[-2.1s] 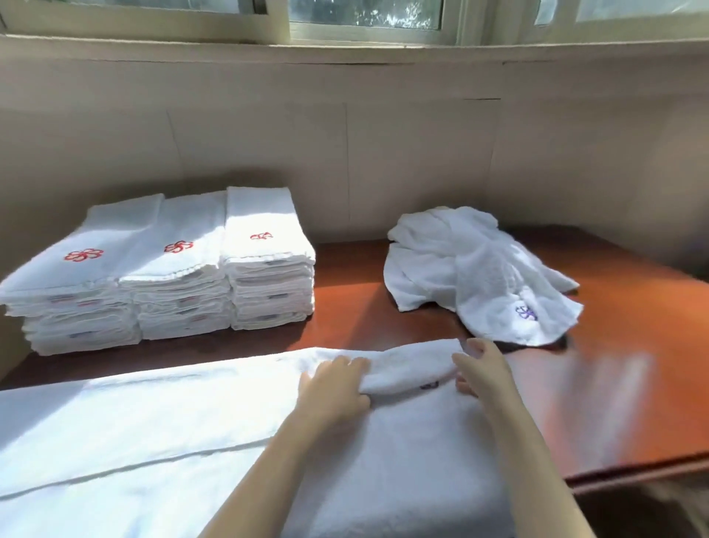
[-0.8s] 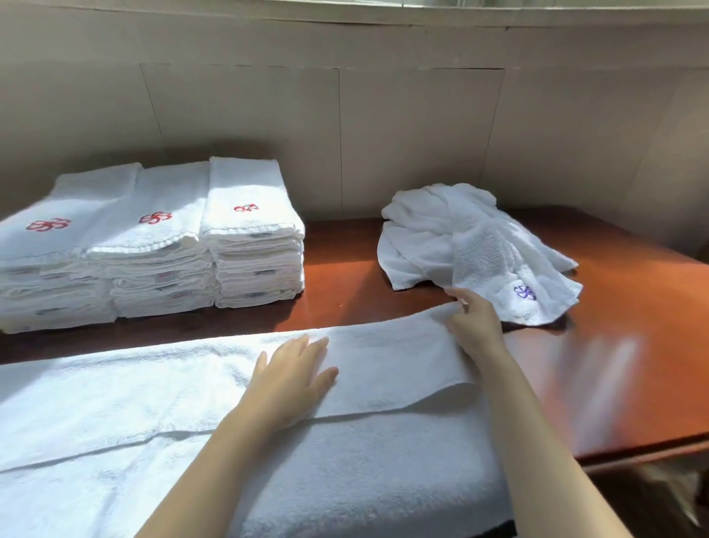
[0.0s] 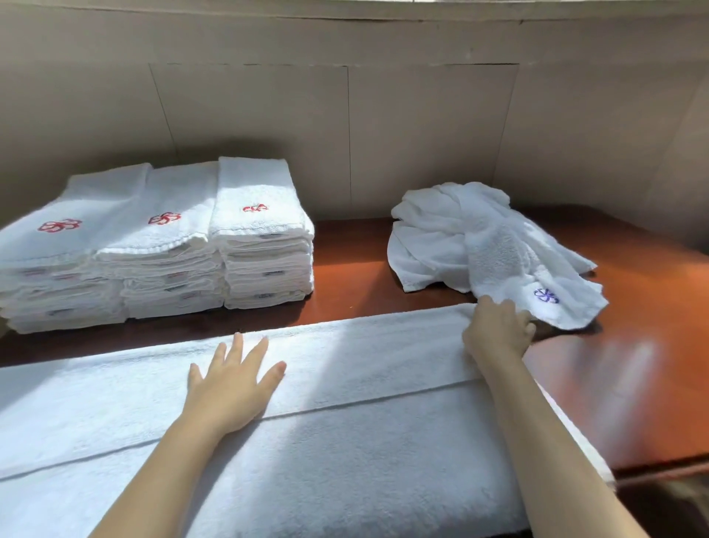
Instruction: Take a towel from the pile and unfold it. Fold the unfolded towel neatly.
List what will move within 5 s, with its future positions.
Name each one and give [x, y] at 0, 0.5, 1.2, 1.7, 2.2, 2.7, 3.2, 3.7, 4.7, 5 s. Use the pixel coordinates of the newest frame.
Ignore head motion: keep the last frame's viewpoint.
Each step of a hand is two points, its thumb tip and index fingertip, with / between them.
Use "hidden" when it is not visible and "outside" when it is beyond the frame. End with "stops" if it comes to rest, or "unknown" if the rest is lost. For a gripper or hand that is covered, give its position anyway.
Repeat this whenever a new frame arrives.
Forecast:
white towel with red flower logo: [282, 416] [243, 430] [255, 396] [249, 418] [241, 386] [251, 352] [272, 349] [250, 360] [263, 379] [292, 380]
left hand: [281, 360]/[268, 333] [136, 379]/[118, 356] outside outside outside outside [124, 339]/[134, 322] [332, 339]/[335, 330] [334, 324]/[344, 320] [266, 330]/[275, 328]
right hand: [484, 322]/[483, 308] [290, 353]/[298, 328] [305, 327]/[310, 321] outside/[113, 515] [258, 367]/[261, 380] [278, 303]/[291, 307] [293, 308]/[321, 307] [453, 351]/[447, 344] [500, 331]/[500, 312] [334, 345]/[332, 343]

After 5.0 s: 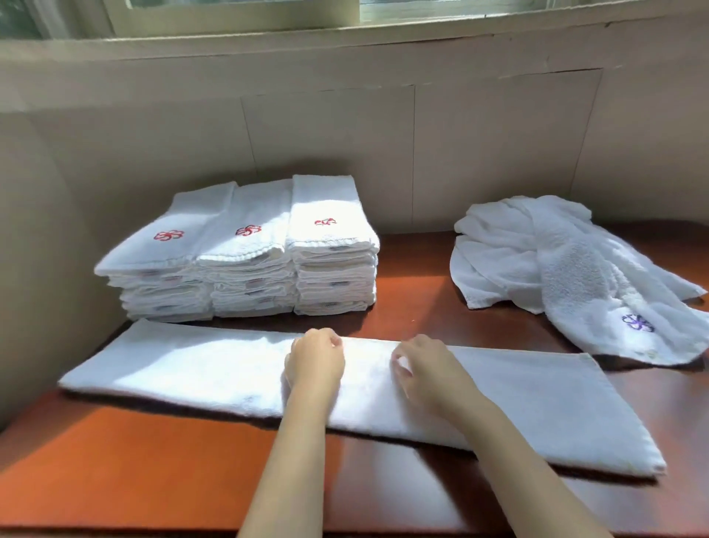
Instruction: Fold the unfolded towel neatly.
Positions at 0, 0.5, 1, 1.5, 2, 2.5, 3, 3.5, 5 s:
white towel with red flower logo: [354, 388] [356, 387] [362, 379] [360, 385] [357, 381] [352, 378] [360, 381] [420, 397] [477, 390]
left hand: [333, 338]/[340, 336] [97, 387]/[87, 371] [140, 344]/[158, 319] [193, 321]/[193, 328] [215, 335]/[219, 326] [139, 374]/[125, 360] [136, 356]/[133, 347] [368, 407]/[389, 400] [379, 350]/[350, 330]
right hand: [397, 358]/[395, 355] [268, 377]/[287, 352] [325, 335]/[321, 327] [341, 329]/[334, 330] [253, 374]/[289, 351] [244, 388]/[268, 344] [264, 383]/[274, 356] [400, 303]/[403, 324] [612, 399]/[609, 403]

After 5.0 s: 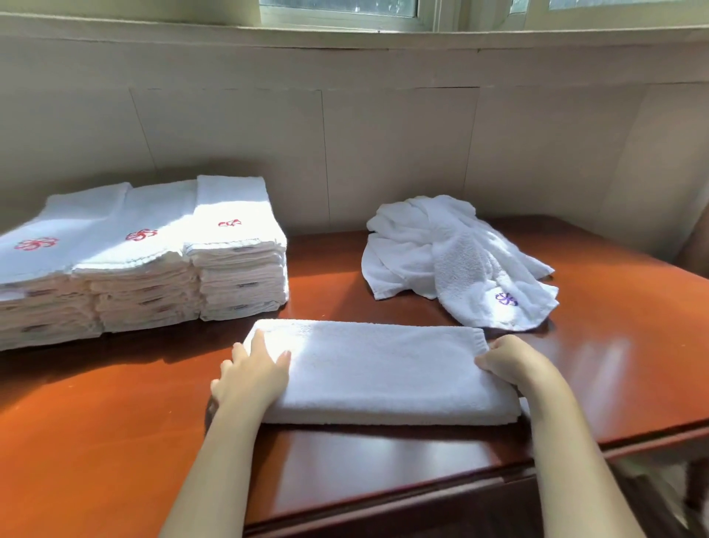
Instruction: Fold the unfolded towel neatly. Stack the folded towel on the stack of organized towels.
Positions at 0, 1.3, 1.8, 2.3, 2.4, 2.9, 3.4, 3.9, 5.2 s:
white towel with red flower logo: [382, 372] [370, 365] [355, 301] [366, 390] [364, 398] [357, 398] [151, 281] [157, 224] [150, 214]
left hand: [287, 345]/[258, 329] [263, 319]/[207, 303] [300, 362]/[311, 340] [299, 432]/[318, 368] [314, 433]/[322, 359] [312, 392]/[330, 348] [64, 273]/[100, 213] [98, 232]/[89, 235] [134, 273]/[114, 231]
right hand: [484, 362]/[484, 366] [289, 389]/[294, 320] [405, 255]/[366, 252] [417, 338]/[421, 324] [405, 337]/[415, 316] [380, 358]/[355, 308] [203, 241]/[171, 169] [173, 215]/[189, 209] [168, 267]/[147, 239]

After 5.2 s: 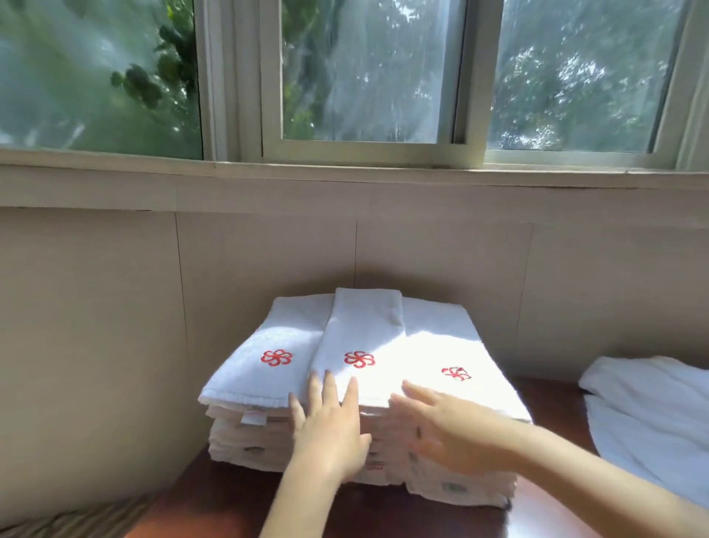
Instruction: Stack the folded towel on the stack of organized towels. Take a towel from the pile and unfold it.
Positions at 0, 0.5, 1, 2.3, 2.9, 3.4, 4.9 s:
left hand: [366, 423]/[353, 366] outside/[599, 508] outside outside outside outside [339, 263]/[325, 310]
right hand: [410, 433]/[387, 386] outside outside outside outside outside outside

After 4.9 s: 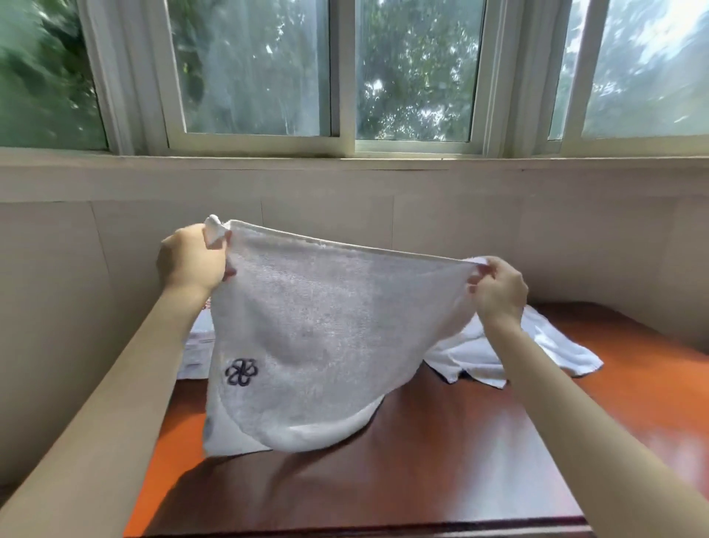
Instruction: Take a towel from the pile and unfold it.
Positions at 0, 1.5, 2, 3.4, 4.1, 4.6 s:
white towel with purple flower logo: [321, 333] [364, 454] [368, 451] [382, 449] [392, 440] [375, 430]
left hand: [221, 229]/[216, 251] [282, 414]/[276, 398] [224, 426]/[211, 409] [427, 415]/[420, 400] [248, 386]/[262, 372] [226, 366]/[230, 358]
right hand: [481, 277]/[464, 271] [427, 405]/[425, 406] [317, 424]/[314, 413] [533, 399]/[529, 386] [409, 378]/[409, 373] [423, 356]/[414, 350]

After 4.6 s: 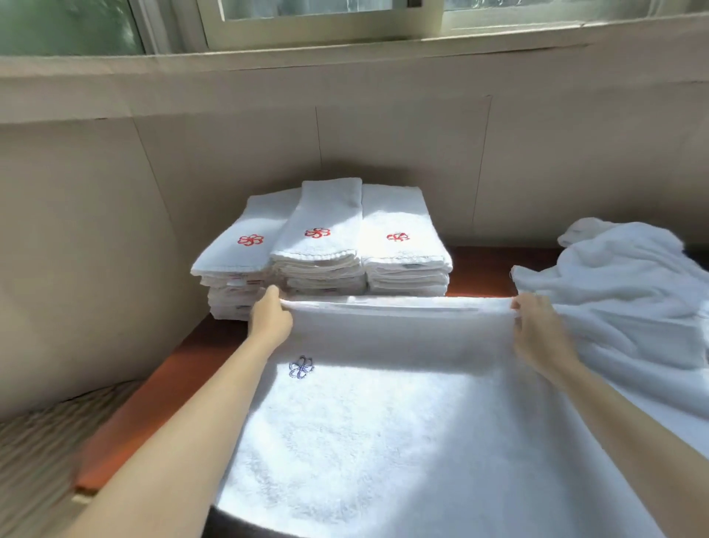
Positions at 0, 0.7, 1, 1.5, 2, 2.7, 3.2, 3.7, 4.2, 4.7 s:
white towel with purple flower logo: [454, 410] [482, 447] [483, 461] [481, 442] [521, 451] [539, 448] [527, 447] [520, 442] [481, 450] [468, 447]
left hand: [276, 313]/[280, 304] [225, 405]/[250, 390] [309, 392]/[326, 374] [504, 395]/[498, 392] [538, 387]/[532, 380] [563, 405]/[535, 367] [591, 450]/[565, 391] [587, 440]/[569, 392] [419, 357]/[399, 336] [322, 357]/[320, 346]
right hand: [528, 322]/[515, 313] [526, 424]/[527, 432] [549, 427]/[539, 427] outside/[703, 396] outside outside outside outside [581, 389]/[591, 368] [585, 379]/[586, 380]

